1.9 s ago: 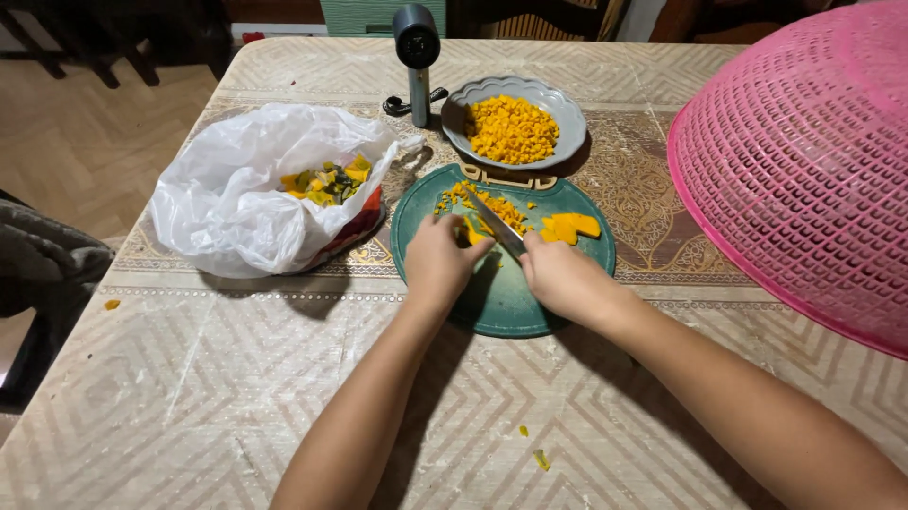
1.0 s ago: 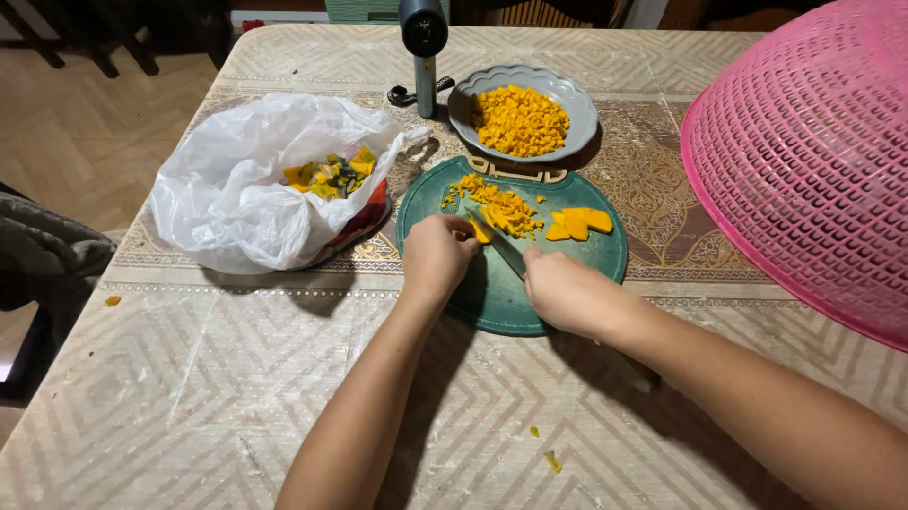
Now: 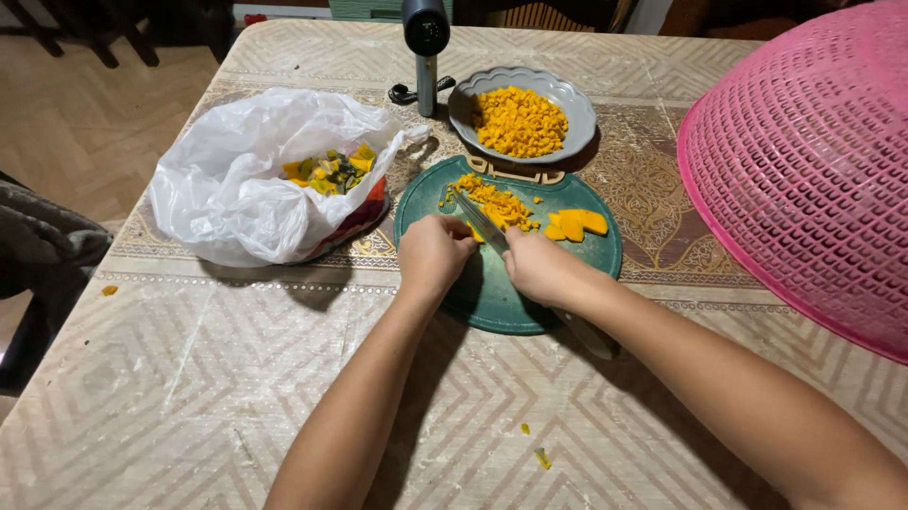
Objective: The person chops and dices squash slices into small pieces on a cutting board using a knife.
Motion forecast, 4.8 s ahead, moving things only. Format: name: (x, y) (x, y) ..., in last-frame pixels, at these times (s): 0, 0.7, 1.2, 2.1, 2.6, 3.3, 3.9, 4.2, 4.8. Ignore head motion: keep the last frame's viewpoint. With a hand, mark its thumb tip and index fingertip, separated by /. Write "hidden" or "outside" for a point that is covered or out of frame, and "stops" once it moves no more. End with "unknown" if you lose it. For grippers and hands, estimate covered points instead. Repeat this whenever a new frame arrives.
kitchen knife with wooden handle: (511, 256) (501, 247) (538, 247) (530, 244) (549, 232) (586, 223) (578, 235) (561, 238) (551, 243)
orange squash slice: (475, 235) (477, 232) (490, 217) (470, 229) (473, 210) (486, 215) (479, 215) (475, 209) (472, 216)
left hand: (473, 240)/(467, 232) (478, 236)/(475, 228) (473, 223)/(468, 220) (463, 199)/(466, 189) (470, 213)/(469, 201) (489, 209)/(471, 215) (478, 215)/(467, 209) (484, 224)/(467, 214) (458, 213)/(465, 204)
right hand: (502, 251)/(510, 247) (512, 259)/(510, 251) (521, 239)/(518, 238) (516, 255)/(496, 197) (535, 233)/(521, 196) (569, 220)/(565, 209) (570, 232)/(556, 203) (553, 237)/(542, 211) (546, 240)/(537, 215)

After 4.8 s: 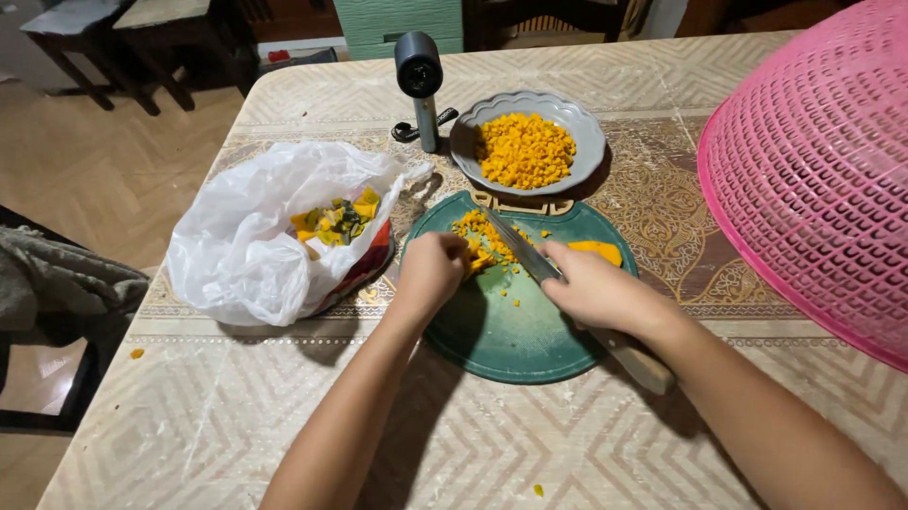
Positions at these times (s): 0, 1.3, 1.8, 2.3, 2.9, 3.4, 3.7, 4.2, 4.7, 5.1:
kitchen knife with wooden handle: (559, 286) (522, 300) (529, 298) (562, 283) (565, 289) (542, 304) (527, 313) (511, 303) (519, 302) (497, 285)
orange squash slice: (475, 258) (475, 260) (473, 263) (487, 246) (498, 257) (469, 261) (476, 269) (472, 265) stops
left hand: (460, 256)/(468, 246) (467, 262)/(467, 262) (471, 267)/(468, 259) (495, 256)/(476, 249) (501, 249)/(470, 232) (484, 274)/(455, 260) (476, 265)/(469, 261) (470, 264)/(465, 256) (474, 271)/(460, 267) (472, 275)/(460, 267)
right hand: (552, 284)/(542, 255) (537, 316)/(499, 262) (525, 293)/(504, 242) (550, 278)/(534, 219) (555, 284)/(535, 225) (537, 303)/(516, 249) (521, 311)/(494, 260) (525, 308)/(490, 257) (521, 305)/(486, 257) (499, 293)/(468, 247)

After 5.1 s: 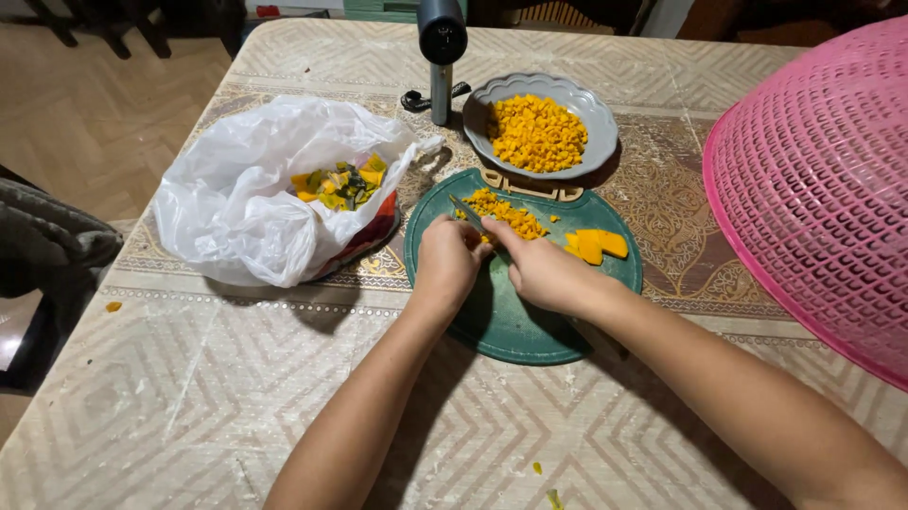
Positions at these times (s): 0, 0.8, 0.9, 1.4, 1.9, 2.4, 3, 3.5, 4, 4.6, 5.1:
kitchen knife with wooden handle: (514, 261) (529, 278) (530, 281) (524, 271) (527, 284) (522, 276) (509, 266) (514, 285) (522, 271) (526, 288) (511, 281)
left hand: (487, 249)/(476, 240) (482, 242)/(476, 237) (482, 243)/(475, 238) (478, 241)/(472, 236) (479, 242)/(473, 236) (476, 246)/(472, 240) (473, 243)/(474, 237) (473, 246)/(470, 242) (474, 250)/(477, 246) (481, 249)/(471, 245) (461, 252)/(470, 245)
right hand: (515, 268)/(488, 220) (538, 284)/(505, 230) (536, 284)/(504, 233) (527, 268)/(496, 221) (536, 292)/(506, 237) (528, 278)/(501, 227) (506, 266)/(481, 215) (518, 287)/(488, 236) (520, 267)/(500, 221) (533, 297)/(504, 245) (506, 276)/(485, 228)

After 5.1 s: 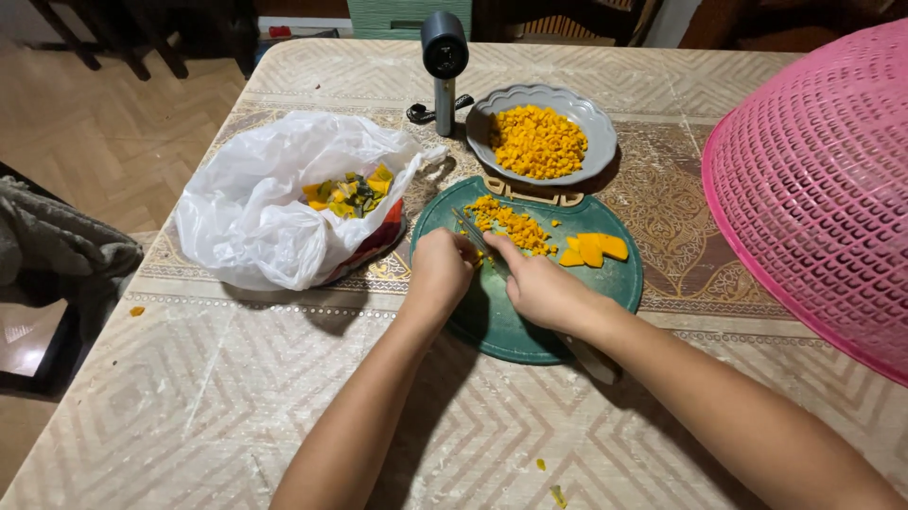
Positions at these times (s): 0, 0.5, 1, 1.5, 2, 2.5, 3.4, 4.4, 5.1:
kitchen knife with wooden handle: (514, 282) (527, 298) (522, 292) (515, 281) (501, 284) (518, 304) (527, 288) (526, 288) (635, 264)
left hand: (466, 255)/(474, 249) (469, 257)/(473, 255) (466, 264)/(475, 261) (466, 261)/(475, 257) (462, 264)/(470, 261) (463, 264)/(469, 259) (483, 249)/(490, 247) (483, 250)/(478, 250) (526, 223)/(533, 209)
right hand: (509, 278)/(488, 231) (537, 302)/(502, 251) (529, 298)/(500, 251) (516, 276)/(491, 228) (506, 286)/(478, 237) (528, 307)/(494, 258) (551, 302)/(516, 249) (525, 278)/(498, 236) (623, 256)/(614, 203)

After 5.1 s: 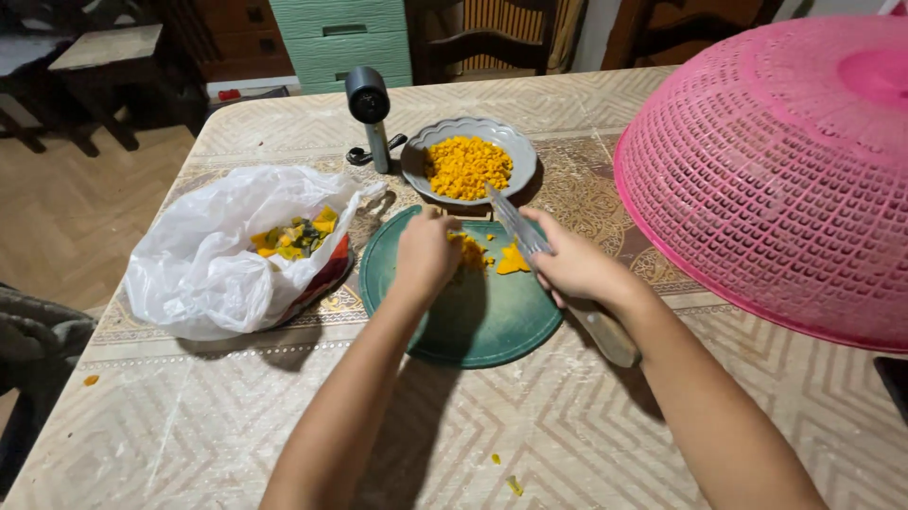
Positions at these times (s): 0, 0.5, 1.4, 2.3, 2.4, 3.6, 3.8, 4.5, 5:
kitchen knife with wooden handle: (546, 264) (562, 272) (464, 314) (447, 316) (445, 316) (449, 313) (445, 303) (456, 292) (488, 292)
orange squash slice: (509, 262) (487, 263) (430, 280) (424, 285) (423, 288) (426, 289) (424, 286) (423, 282) (425, 273)
left hand: (454, 242)/(458, 228) (491, 263)/(489, 262) (421, 279)/(420, 277) (418, 282)/(415, 283) (419, 282)/(413, 283) (415, 285)/(412, 285) (414, 282)/(415, 282) (420, 288)/(413, 286) (429, 280)/(420, 275)
right hand: (534, 258)/(521, 213) (549, 268)/(535, 221) (478, 320)/(445, 273) (449, 313)/(418, 268) (447, 308)/(422, 266) (446, 308)/(423, 264) (438, 296)/(415, 254) (442, 286)/(419, 254) (473, 285)/(449, 246)

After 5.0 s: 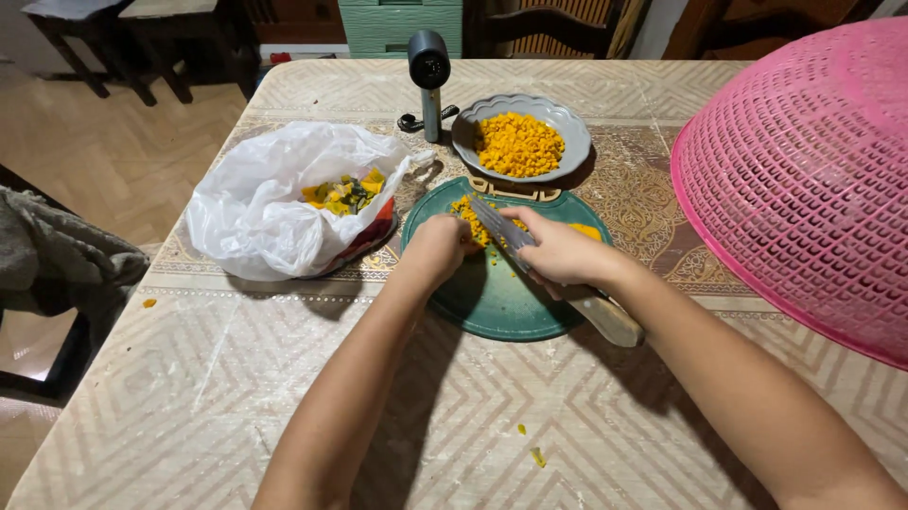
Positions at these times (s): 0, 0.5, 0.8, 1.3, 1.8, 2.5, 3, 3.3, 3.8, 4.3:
kitchen knife with wooden handle: (536, 264) (507, 281) (501, 256) (486, 269) (494, 262) (495, 259) (504, 258) (516, 272) (555, 257) (555, 256)
left hand: (475, 247)/(466, 241) (459, 244)/(462, 242) (455, 240)/(459, 240) (453, 244)/(460, 242) (465, 243)/(456, 242) (453, 243)/(450, 239) (442, 234)/(440, 227) (436, 232)/(435, 226) (539, 251)/(512, 207) (532, 252)/(504, 215)
right hand: (523, 254)/(502, 213) (506, 270)/(481, 232) (504, 252)/(476, 218) (489, 262)/(469, 219) (499, 264)/(475, 221) (493, 251)/(459, 212) (506, 251)/(477, 220) (507, 262)/(481, 224) (542, 248)/(528, 214) (543, 246)/(547, 210)

